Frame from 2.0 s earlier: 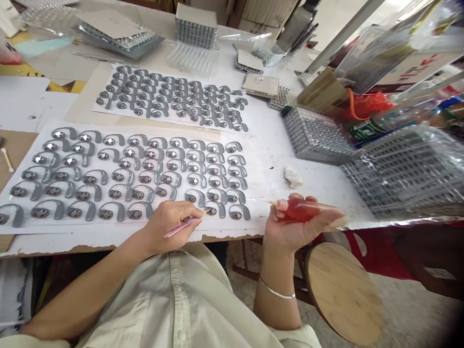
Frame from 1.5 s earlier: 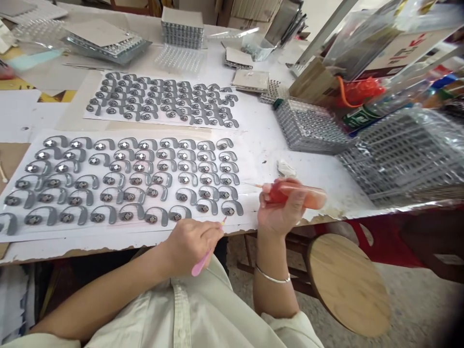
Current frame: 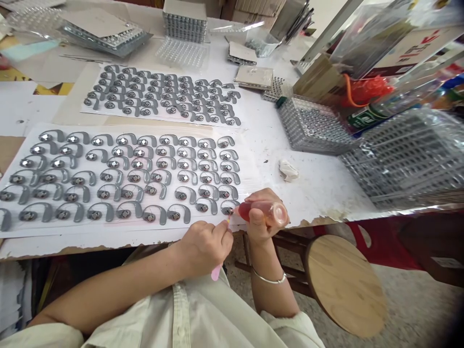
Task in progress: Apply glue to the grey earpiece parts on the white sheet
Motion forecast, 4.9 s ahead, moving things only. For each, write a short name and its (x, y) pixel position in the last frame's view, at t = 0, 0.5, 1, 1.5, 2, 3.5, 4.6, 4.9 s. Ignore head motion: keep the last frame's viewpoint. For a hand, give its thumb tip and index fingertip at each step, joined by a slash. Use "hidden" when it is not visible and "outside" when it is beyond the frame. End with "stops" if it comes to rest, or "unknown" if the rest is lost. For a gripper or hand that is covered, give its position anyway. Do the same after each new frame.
red glue squeeze bottle: (261, 212) (262, 212) (263, 211) (267, 213) (275, 215) (268, 224) (267, 228) (266, 228)
pink pointed tool: (220, 255) (221, 255) (220, 255) (219, 255) (218, 254) (210, 242) (204, 224) (205, 222)
left hand: (221, 237)/(226, 233) (222, 235)/(225, 235) (223, 234)/(224, 236) (223, 232)/(226, 235) (223, 232)/(225, 236) (219, 226)/(223, 230) (218, 219)/(222, 223) (218, 219)/(221, 222)
right hand: (251, 209)/(248, 206) (253, 211)/(250, 204) (254, 209)/(251, 204) (255, 208)/(252, 206) (268, 213)/(263, 205) (257, 221)/(259, 213) (257, 226)/(256, 216) (255, 227)/(254, 217)

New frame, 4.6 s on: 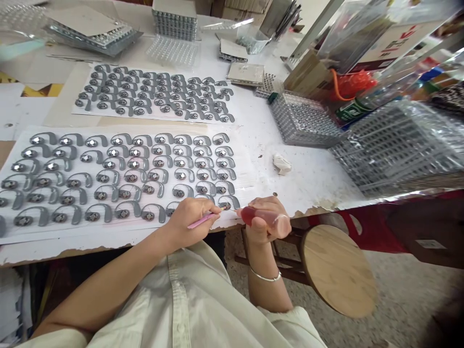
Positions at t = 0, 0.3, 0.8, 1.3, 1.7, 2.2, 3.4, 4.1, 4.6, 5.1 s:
red glue squeeze bottle: (263, 219) (262, 219) (261, 219) (264, 218) (266, 215) (305, 166) (249, 178) (244, 179) (247, 179) (248, 179)
pink pointed tool: (203, 219) (203, 218) (204, 216) (204, 216) (204, 219) (210, 224) (214, 226) stops
right hand: (253, 218)/(253, 208) (252, 219)/(250, 210) (251, 219)/(249, 208) (255, 217)/(252, 208) (264, 215)/(259, 205) (322, 160)/(302, 156) (240, 174)/(242, 178) (233, 175)/(238, 177) (236, 174)/(240, 178) (237, 174)/(242, 176)

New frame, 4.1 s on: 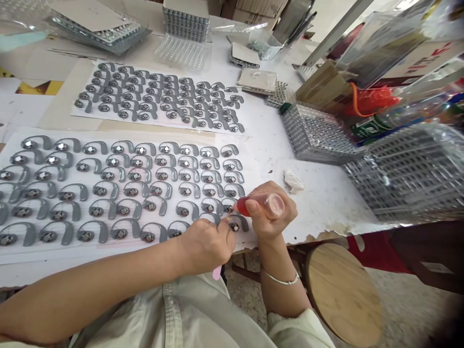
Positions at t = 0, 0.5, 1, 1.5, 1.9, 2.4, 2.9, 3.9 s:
red glue squeeze bottle: (259, 206) (262, 206) (263, 206) (265, 209) (272, 216) (269, 216) (268, 220) (268, 223)
pink pointed tool: (220, 254) (221, 254) (220, 255) (219, 253) (218, 251) (219, 251) (217, 251) (213, 236)
left hand: (223, 235)/(225, 232) (223, 237)/(224, 233) (224, 236)/(225, 233) (222, 235)/(224, 235) (221, 231)/(226, 234) (221, 234)/(222, 235) (225, 232)/(222, 234) (219, 223)/(227, 227)
right hand: (246, 199)/(251, 202) (249, 199)/(253, 203) (250, 199)/(256, 202) (251, 202)/(259, 204) (264, 209)/(269, 208) (259, 208)/(264, 207) (256, 212)/(264, 212) (254, 217)/(263, 214)

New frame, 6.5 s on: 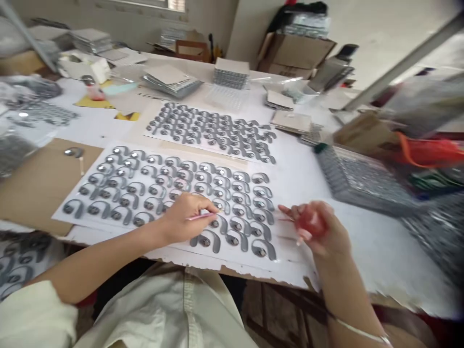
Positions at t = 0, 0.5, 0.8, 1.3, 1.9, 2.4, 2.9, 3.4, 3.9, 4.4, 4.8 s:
red glue squeeze bottle: (312, 221) (293, 219) (283, 217) (311, 202) (295, 206) (279, 222) (269, 220) stops
pink pointed tool: (202, 215) (194, 221) (201, 222) (229, 239) (225, 246) (227, 252) stops
left hand: (215, 216)/(221, 215) (206, 221)/(210, 220) (213, 220)/(219, 219) (233, 226)/(243, 231) (228, 233)/(240, 235) (233, 239)/(233, 240) (229, 244)/(231, 240) (229, 241)/(232, 240) (228, 239)/(232, 239) stops

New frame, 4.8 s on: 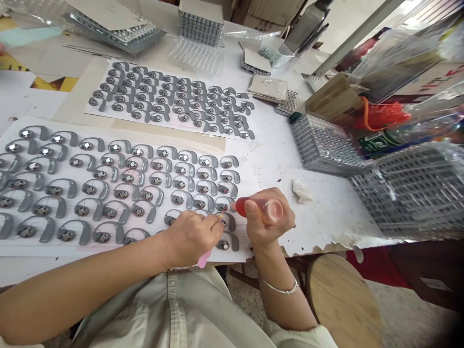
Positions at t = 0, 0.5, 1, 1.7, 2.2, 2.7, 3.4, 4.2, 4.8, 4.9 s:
red glue squeeze bottle: (257, 208) (261, 209) (259, 211) (260, 212) (259, 213) (257, 214) (257, 215) (255, 215) (268, 215) (289, 209)
pink pointed tool: (209, 246) (209, 245) (208, 245) (207, 243) (206, 235) (206, 228) (205, 222) (204, 217) stops
left hand: (208, 230)/(212, 231) (208, 228)/(210, 231) (210, 229)/(209, 232) (206, 227)/(214, 227) (207, 223)/(216, 226) (214, 219)/(219, 222) (215, 218)/(219, 220) stops
right hand: (246, 198)/(250, 204) (250, 199)/(254, 206) (247, 201)/(253, 206) (246, 202)/(253, 209) (246, 204)/(255, 208) (245, 204)/(252, 210) (247, 206)/(252, 209) (243, 205)/(249, 209) (270, 205)/(265, 210) (310, 200)/(286, 205)

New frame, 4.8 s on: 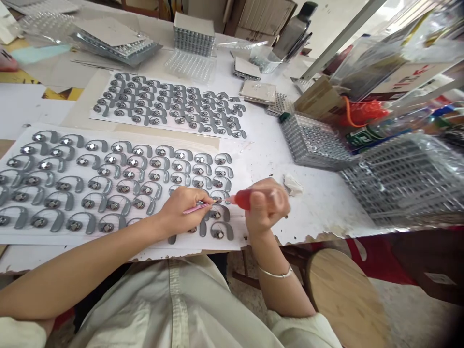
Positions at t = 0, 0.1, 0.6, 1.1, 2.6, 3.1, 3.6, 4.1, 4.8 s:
red glue squeeze bottle: (255, 200) (273, 194) (276, 159) (278, 159) (291, 164) (296, 162) (297, 160) (287, 162) (278, 161)
pink pointed tool: (198, 207) (199, 207) (205, 197) (211, 157) (230, 177) (227, 167) (226, 154) (231, 146) (72, 146)
left hand: (208, 206)/(213, 207) (209, 207)/(214, 208) (209, 192)/(216, 195) (224, 161)/(219, 168) (227, 187)/(221, 186) (224, 177)/(221, 173) (226, 164)/(223, 159) (228, 155)/(222, 156) (89, 124)/(144, 146)
right hand: (256, 191)/(253, 196) (288, 183)/(271, 191) (294, 137)/(273, 157) (286, 138)/(270, 158) (301, 142)/(285, 159) (307, 140)/(290, 157) (306, 138)/(295, 156) (293, 142)/(281, 159) (280, 142)/(275, 156)

